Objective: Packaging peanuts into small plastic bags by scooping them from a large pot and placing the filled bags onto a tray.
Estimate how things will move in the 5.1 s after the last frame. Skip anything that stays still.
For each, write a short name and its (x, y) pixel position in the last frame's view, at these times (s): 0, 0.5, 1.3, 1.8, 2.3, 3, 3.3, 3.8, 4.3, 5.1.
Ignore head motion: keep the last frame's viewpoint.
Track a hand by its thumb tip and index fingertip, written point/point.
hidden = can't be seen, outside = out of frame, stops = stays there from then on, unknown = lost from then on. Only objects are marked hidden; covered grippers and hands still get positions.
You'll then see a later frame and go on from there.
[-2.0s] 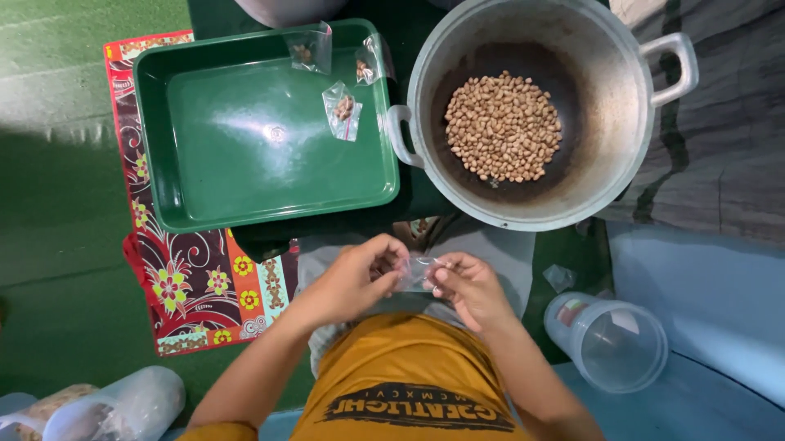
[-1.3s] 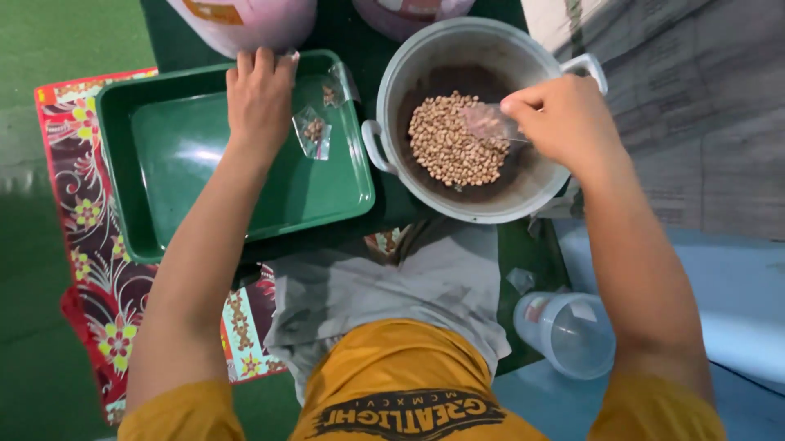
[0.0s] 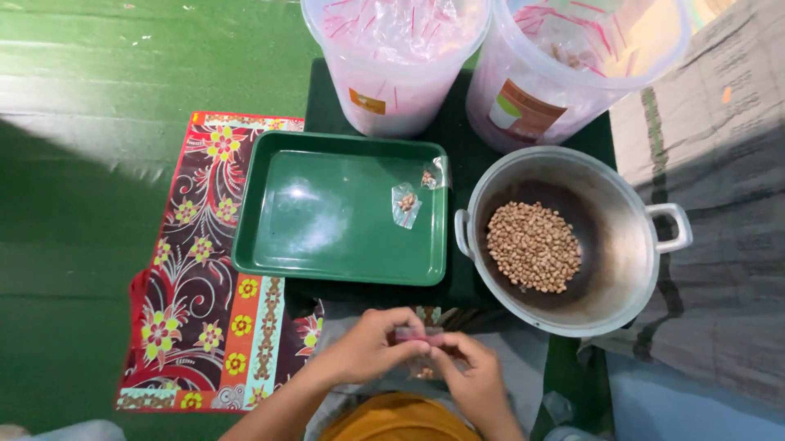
small clear zip bag of peanuts: (420, 348) (440, 329) (449, 346) (466, 340) (565, 252) hidden hidden hidden hidden hidden
small clear zip bag of peanuts: (406, 205) (406, 205) (406, 205) (406, 205) (395, 209) (382, 227) (370, 257) (421, 339) (425, 339) (438, 352)
left hand: (418, 349)/(417, 344) (423, 354)/(426, 353) (436, 366)/(434, 361) (437, 322)/(433, 314) (395, 246)/(390, 236) (364, 237)/(361, 230) (354, 271)/(358, 261) (407, 350)/(414, 339) (425, 358)/(417, 362) (426, 346)/(426, 337)
right hand: (432, 357)/(428, 347) (445, 356)/(456, 344) (460, 355)/(454, 337) (504, 356)/(491, 341) (589, 253)/(586, 244) (513, 42)/(509, 38) (425, 184)/(421, 145) (428, 349)/(426, 339) (433, 355)/(428, 354) (454, 351)/(441, 328)

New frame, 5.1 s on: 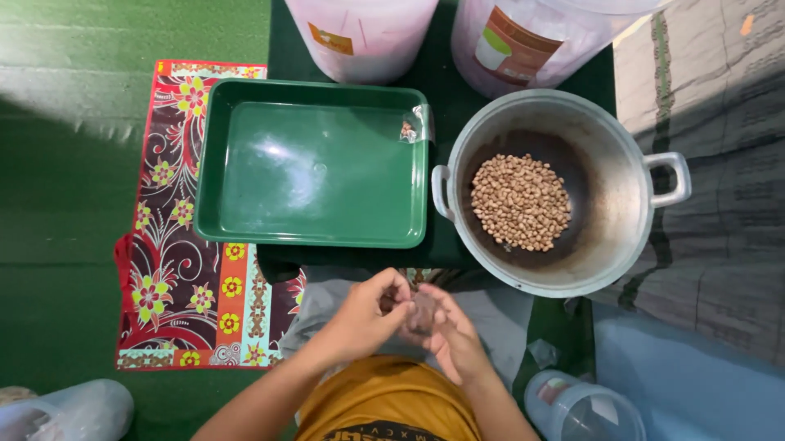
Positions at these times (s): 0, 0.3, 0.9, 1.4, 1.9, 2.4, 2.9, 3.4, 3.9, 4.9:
small clear zip bag of peanuts: (421, 314) (431, 301) (565, 180) (564, 179) (591, 240) hidden hidden hidden hidden hidden
small clear zip bag of peanuts: (413, 126) (413, 126) hidden hidden (364, 170) (421, 302) (421, 289) (411, 300) (410, 304) (552, 205)
left hand: (405, 310)/(404, 301) (407, 290)/(406, 283) (439, 142)/(429, 114) (421, 123)/(420, 120) (382, 178)/(373, 166) (412, 306)/(415, 287) (411, 294)/(414, 291) (415, 314)/(410, 313) (405, 312)/(406, 302) (379, 259)/(377, 246)
right hand: (437, 313)/(425, 289) (458, 311)/(457, 302) (589, 175)/(587, 165) (584, 180)/(585, 169) (621, 221)/(627, 221) (434, 312)/(432, 308) (443, 297)/(454, 278) (427, 308)/(422, 306) (423, 313)/(431, 314) (581, 215)/(586, 205)

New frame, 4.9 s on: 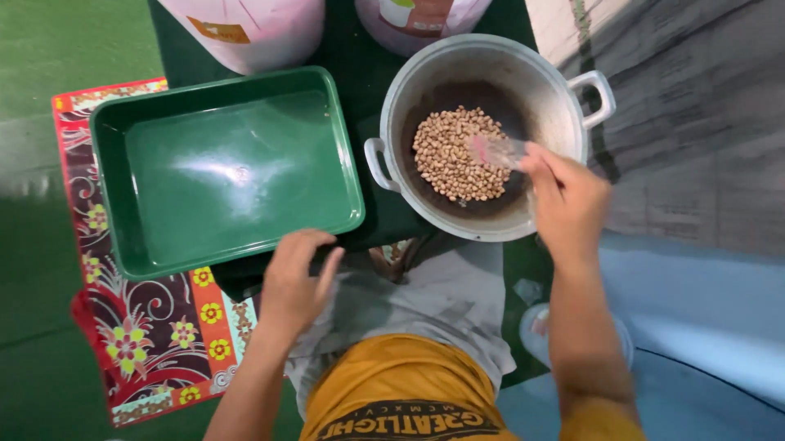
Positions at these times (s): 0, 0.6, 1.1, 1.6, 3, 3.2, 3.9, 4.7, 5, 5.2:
small clear zip bag of peanuts: (498, 152) (494, 92) hidden hidden hidden hidden hidden hidden hidden hidden
translucent bucket with brown and green label: (420, 22) (420, 22) (420, 22) (420, 22) outside outside outside outside stops
left hand: (340, 249)/(333, 238) (279, 249)/(253, 232) (281, 249)/(256, 231) (272, 262)/(238, 237) outside (403, 0)/outside outside outside unknown
right hand: (525, 156)/(528, 144) (532, 92)/(516, 67) unknown

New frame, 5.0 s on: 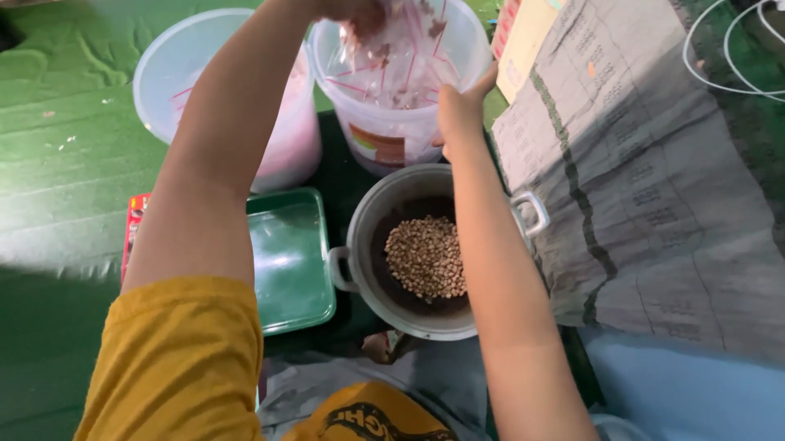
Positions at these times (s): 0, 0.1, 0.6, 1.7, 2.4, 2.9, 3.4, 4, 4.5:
translucent bucket with brown and green label: (399, 76) (403, 77) (401, 105) (360, 156) stops
bunch of small zip bags of peanuts: (345, 106) (327, 122) (249, 191) (234, 252) (237, 243) stops
small clear zip bag of peanuts: hidden hidden hidden hidden (305, 312) (345, 369) (354, 370) (352, 363) (355, 375)
right hand: (450, 94)/(496, 59) (451, 90)/(498, 55) (459, 66)/(504, 36) (349, 379)/(344, 368) (325, 398)/(351, 336) (357, 367)/(357, 355) (354, 373)/(356, 369) (354, 376)/(361, 384) (359, 386)/(372, 392)

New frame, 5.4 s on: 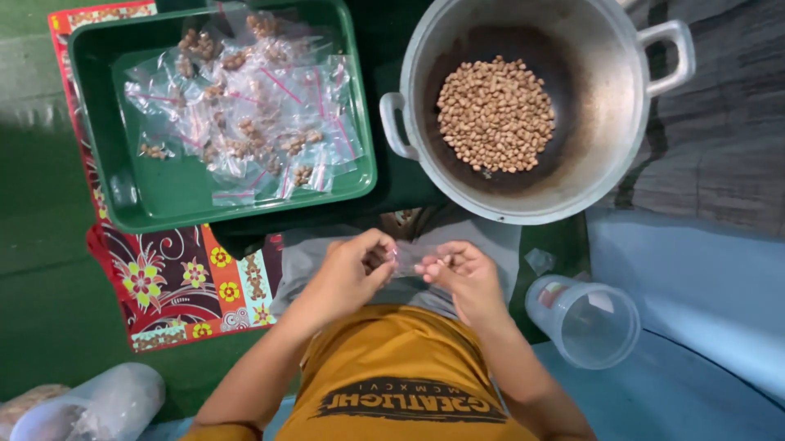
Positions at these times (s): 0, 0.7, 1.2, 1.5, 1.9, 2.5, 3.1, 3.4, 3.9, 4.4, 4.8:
small clear zip bag of peanuts: (408, 260) (517, 96) outside hidden hidden hidden hidden hidden hidden hidden hidden
small clear zip bag of peanuts: hidden hidden hidden hidden (226, 155) (391, 248) (407, 242) (411, 249) (408, 253) (511, 163) (534, 107)
left hand: (390, 269)/(390, 258) (335, 172)/(329, 153) (322, 140)/(330, 127) (279, 133)/(281, 132) (237, 147)/(228, 140) (383, 267)/(382, 264) (395, 256)/(394, 244) (397, 260)/(399, 250) (390, 258)/(393, 246) (377, 248)/(376, 236) (387, 293)/(387, 287)
right hand: (431, 267)/(437, 251) (559, 103)/(568, 79) outside outside (272, 146)/(245, 50) (393, 266)/(395, 260) (419, 258)/(428, 261) (419, 265)/(427, 266) (432, 253)/(429, 245) (558, 197)/(554, 181) (567, 118)/(570, 95)

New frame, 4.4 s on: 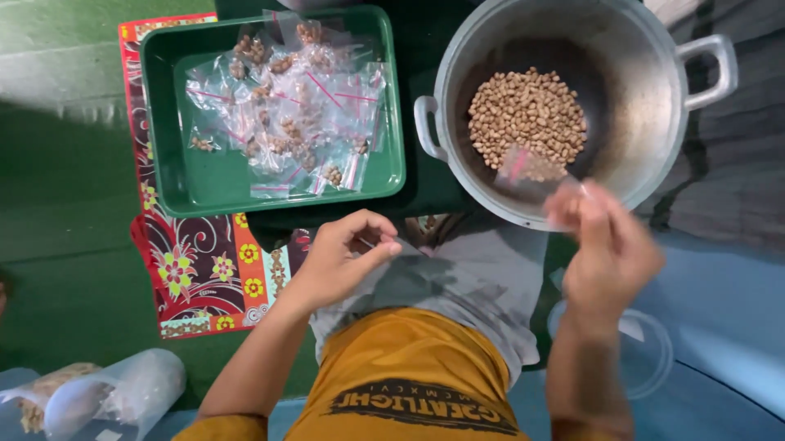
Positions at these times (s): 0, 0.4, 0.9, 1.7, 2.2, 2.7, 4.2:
small clear zip bag of peanuts: (531, 174) (556, 120) hidden hidden hidden hidden hidden
small clear zip bag of peanuts: hidden hidden hidden hidden (268, 124) (374, 254) (405, 246)
left hand: (394, 252)/(393, 240) (400, 296)/(401, 290) outside/(378, 428) (235, 146)/(234, 122) (243, 143)/(244, 134) (364, 273)/(359, 259) (398, 255)/(398, 255)
right hand: (577, 210)/(574, 194) (590, 132)/(593, 109) outside (395, 288)/(386, 276) (379, 268)/(380, 230) (393, 261)/(393, 255) (410, 256)/(413, 257)

